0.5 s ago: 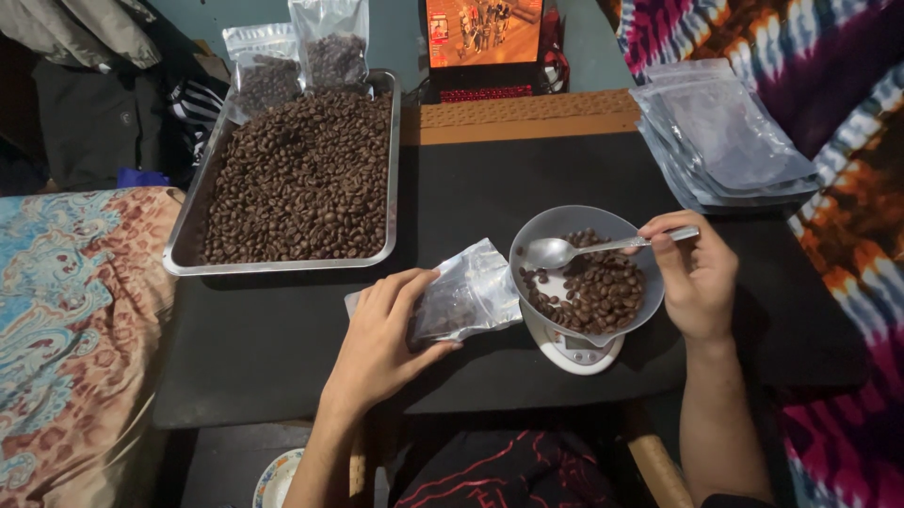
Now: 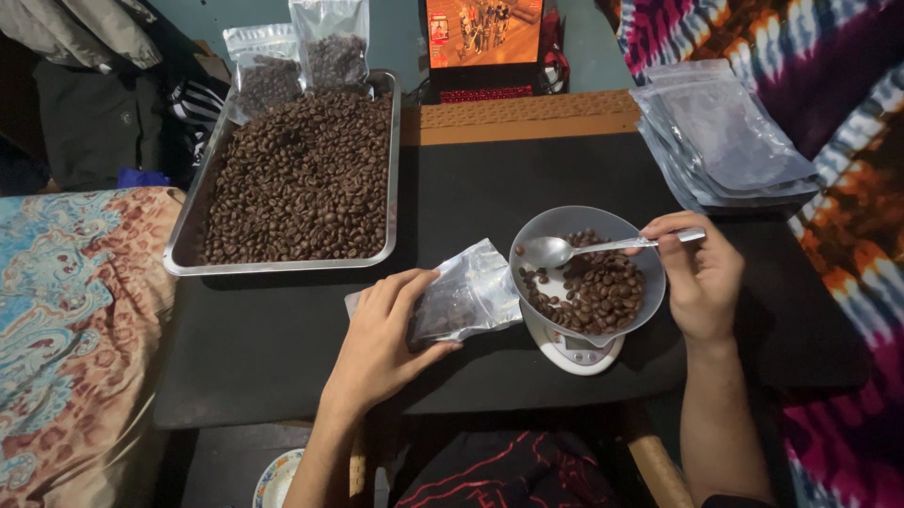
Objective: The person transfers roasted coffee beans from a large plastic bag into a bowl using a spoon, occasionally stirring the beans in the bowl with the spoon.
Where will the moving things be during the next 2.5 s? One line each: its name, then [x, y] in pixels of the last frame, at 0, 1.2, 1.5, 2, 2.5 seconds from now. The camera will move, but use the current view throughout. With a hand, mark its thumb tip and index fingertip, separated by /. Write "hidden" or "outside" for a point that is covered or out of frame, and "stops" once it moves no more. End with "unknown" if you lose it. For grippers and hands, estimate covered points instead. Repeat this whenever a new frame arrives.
metal spoon: [609, 246] [632, 251] [618, 251] [617, 238] [620, 242]
right hand: [666, 232]/[651, 236] [694, 224]/[679, 237] [670, 229]/[657, 237] [667, 222]/[656, 226] [678, 212]/[665, 225]

